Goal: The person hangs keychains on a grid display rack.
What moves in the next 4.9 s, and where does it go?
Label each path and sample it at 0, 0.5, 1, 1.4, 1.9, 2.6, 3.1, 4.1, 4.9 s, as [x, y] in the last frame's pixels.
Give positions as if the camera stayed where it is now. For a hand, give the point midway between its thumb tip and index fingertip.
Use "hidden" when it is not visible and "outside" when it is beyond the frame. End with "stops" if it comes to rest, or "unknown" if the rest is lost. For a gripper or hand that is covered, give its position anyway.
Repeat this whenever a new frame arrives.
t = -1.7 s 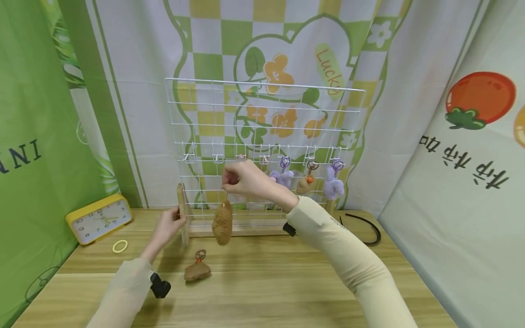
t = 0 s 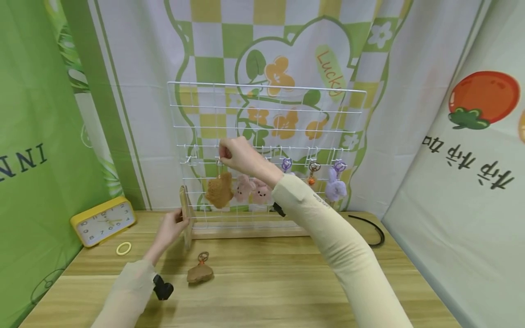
small brown plush keychain with orange bead: [200, 272] [200, 272] [200, 272] [201, 272] [199, 273] [202, 272] [216, 247] [190, 190] [190, 188]
right hand: [227, 159] [224, 198] [216, 250] [212, 251] [217, 253] [218, 248] [215, 231] [190, 160] [196, 161]

